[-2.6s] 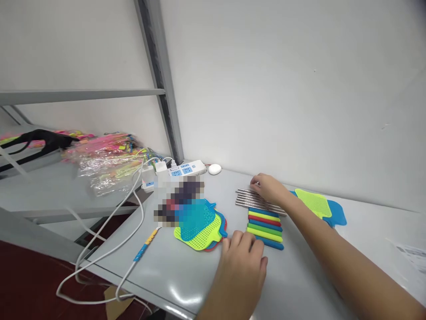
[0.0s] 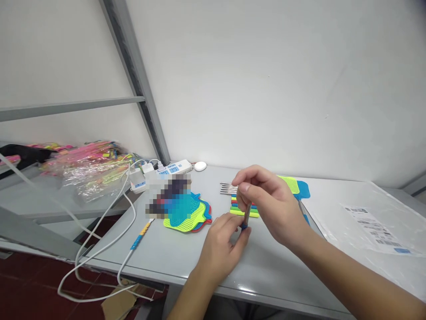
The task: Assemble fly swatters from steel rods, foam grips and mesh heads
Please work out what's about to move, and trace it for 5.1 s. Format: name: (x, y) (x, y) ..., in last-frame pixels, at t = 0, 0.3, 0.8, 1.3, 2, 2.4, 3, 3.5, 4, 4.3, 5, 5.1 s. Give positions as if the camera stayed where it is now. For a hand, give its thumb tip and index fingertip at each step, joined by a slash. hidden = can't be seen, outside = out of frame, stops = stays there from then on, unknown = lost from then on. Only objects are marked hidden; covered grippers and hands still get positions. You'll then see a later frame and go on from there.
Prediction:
blue foam grip: (244, 227) (245, 227) (246, 230) (246, 228) (261, 238) (252, 252) (247, 260) (233, 260) (235, 256) (234, 258) hidden hidden
telescopic steel rod: (248, 208) (245, 219) (247, 221) (260, 217) (297, 255) (290, 263) (272, 263) (258, 277) (212, 255) (193, 246) (155, 228) (155, 223)
left hand: (246, 229)/(248, 229) (248, 231)/(250, 230) (251, 234)/(249, 237) (249, 231)/(252, 230) (256, 218)/(265, 213) (224, 245)/(224, 259) (226, 252)/(215, 267) (202, 191)/(230, 219) (193, 194)/(228, 220) (202, 196)/(229, 225) (162, 242)/(165, 273) (162, 239)/(165, 269)
right hand: (242, 187)/(236, 188) (238, 182)/(233, 185) (247, 174)/(243, 191) (277, 174)/(267, 188) (290, 251)/(291, 256) (287, 260)/(288, 271) (277, 264)/(275, 271) (268, 272)/(274, 283) (259, 261)/(266, 275) (255, 261)/(262, 273) (196, 192)/(197, 188) (189, 190)/(194, 194)

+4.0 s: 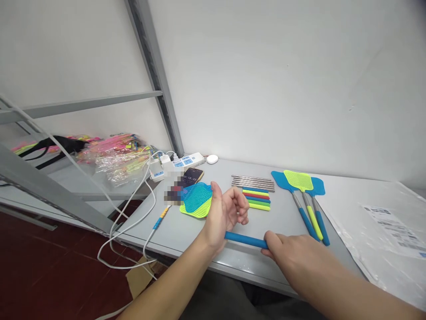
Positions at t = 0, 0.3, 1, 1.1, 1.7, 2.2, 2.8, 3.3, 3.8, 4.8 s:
telescopic steel rod: (234, 233) (218, 225) (186, 209) (186, 206) (192, 204) (233, 208) (274, 238) (277, 242) (276, 242) (280, 238)
blue mesh swatter head: (196, 196) (196, 196) (196, 196) (196, 196) (196, 195) (279, 182) (343, 222) (332, 221) (329, 225) (323, 224)
left hand: (209, 181)/(241, 206) (217, 183)/(242, 211) (180, 222)/(183, 249) (180, 220)/(183, 245) (189, 217)/(196, 231) (230, 221)/(234, 240) (269, 249)/(274, 247) (273, 252)/(277, 252) (272, 248)/(274, 268) (275, 241)/(278, 260)
right hand: (268, 247)/(275, 259) (264, 247)/(271, 258) (210, 180)/(210, 177) (202, 180)/(207, 184) (199, 184)/(208, 185) (289, 199)/(292, 198) (319, 234)/(312, 248) (312, 232)/(305, 247) (306, 233)/(308, 250) (307, 229)/(309, 251)

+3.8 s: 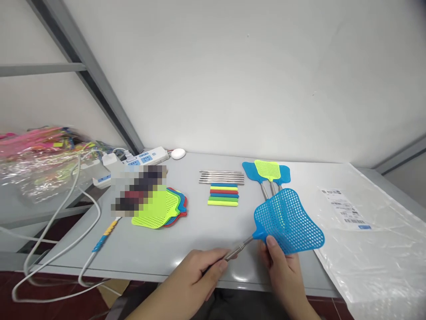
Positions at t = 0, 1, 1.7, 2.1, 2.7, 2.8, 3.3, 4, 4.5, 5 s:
telescopic steel rod: (237, 250) (240, 245) (256, 257) (271, 292) outside hidden hidden outside outside hidden
blue mesh swatter head: (288, 223) (283, 223) (303, 228) (367, 284) hidden hidden hidden hidden hidden hidden
left hand: (230, 260)/(235, 278) (234, 252)/(239, 269) (252, 267)/(248, 289) outside unknown
right hand: (267, 235)/(269, 250) (268, 230)/(270, 251) (280, 236)/(282, 265) (302, 299)/outside unknown

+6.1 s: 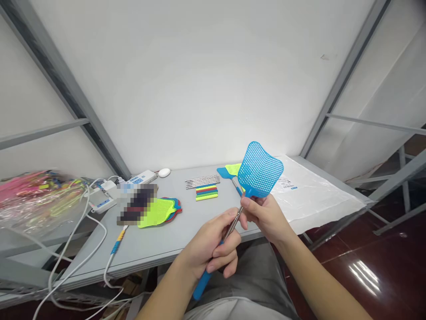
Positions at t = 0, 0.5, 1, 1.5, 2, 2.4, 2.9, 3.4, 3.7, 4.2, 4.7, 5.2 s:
blue foam grip: (203, 283) (208, 278) (199, 278) (196, 282) (193, 288) hidden hidden hidden hidden hidden hidden hidden
telescopic steel rod: (232, 225) (235, 224) (242, 206) (242, 203) (247, 204) (257, 197) (251, 188) (249, 188) (249, 190) (255, 186) (270, 184) (277, 191)
blue mesh swatter head: (260, 171) (259, 167) (267, 157) (268, 158) (279, 155) (299, 151) (291, 145) (287, 143) (291, 144) (297, 141) (329, 135) (338, 159)
left hand: (235, 212)/(247, 227) (240, 210)/(243, 227) (235, 215)/(237, 233) (232, 220)/(232, 239) (234, 224)/(230, 246) (229, 228)/(221, 250) (221, 222)/(211, 238) (216, 224)/(208, 239) (206, 230)/(199, 245) (192, 238)/(182, 253) (200, 239)/(194, 251) (192, 242)/(188, 251)
right hand: (241, 198)/(244, 204) (246, 188)/(243, 199) (243, 193)/(239, 207) (242, 194)/(237, 206) (250, 192)/(245, 207) (274, 174)/(266, 187) (242, 192)/(236, 200) (239, 191)/(235, 202) (253, 180)/(248, 190) (267, 171)/(265, 178) (242, 199)/(235, 208) (254, 199)/(249, 205)

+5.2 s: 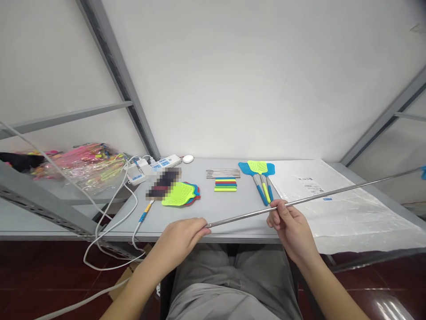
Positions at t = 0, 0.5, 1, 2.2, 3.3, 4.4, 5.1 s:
blue foam grip: hidden (179, 216) (200, 227) (168, 219) (203, 230) (261, 208) (282, 201)
telescopic steel rod: (310, 198) (301, 204) (300, 213) (260, 211) (248, 219) (266, 184) (284, 185)
blue mesh swatter head: (423, 172) outside outside (385, 201) (309, 203) (271, 161) (285, 170)
left hand: (207, 229)/(202, 236) (186, 217)/(181, 218) (206, 225)/(198, 227) (167, 209)/(163, 223) (210, 227)/(205, 235) (267, 201)/(267, 212) (275, 197)/(273, 191)
right hand: (279, 201)/(271, 206) (304, 198)/(291, 201) (265, 211)/(255, 216) (356, 197)/(345, 202) (312, 198)/(314, 189) (262, 187)/(267, 201) (284, 186)/(282, 190)

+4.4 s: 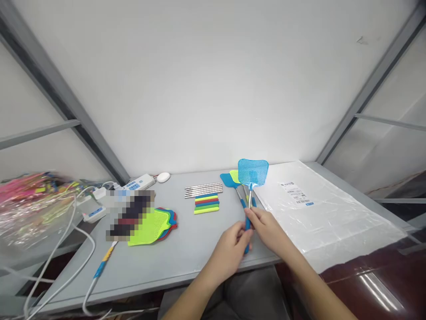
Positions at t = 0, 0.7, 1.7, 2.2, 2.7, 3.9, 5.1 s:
blue foam grip: (247, 233) (269, 214) (261, 212) stops
telescopic steel rod: (250, 200) (270, 194) (263, 194) stops
blue mesh swatter head: (253, 172) (269, 177) (265, 178) stops
lime green foam grip: (206, 211) (206, 211) (206, 211) (206, 211) (206, 211) (196, 226) (195, 222)
telescopic steel rod: hidden (203, 185) (203, 185) (203, 185) (203, 185) (203, 190) (196, 198)
left hand: (251, 227)/(253, 238) (260, 215)/(258, 207) (253, 223)/(246, 213) (206, 231)/(203, 232) (199, 230)/(200, 216) (192, 228)/(194, 225) (195, 220)/(200, 223)
right hand: (245, 209)/(251, 225) (269, 198)/(268, 201) (259, 192)/(264, 206) (227, 232)/(225, 231) (230, 224)/(230, 212) (184, 190)/(184, 186) (201, 157)/(201, 179)

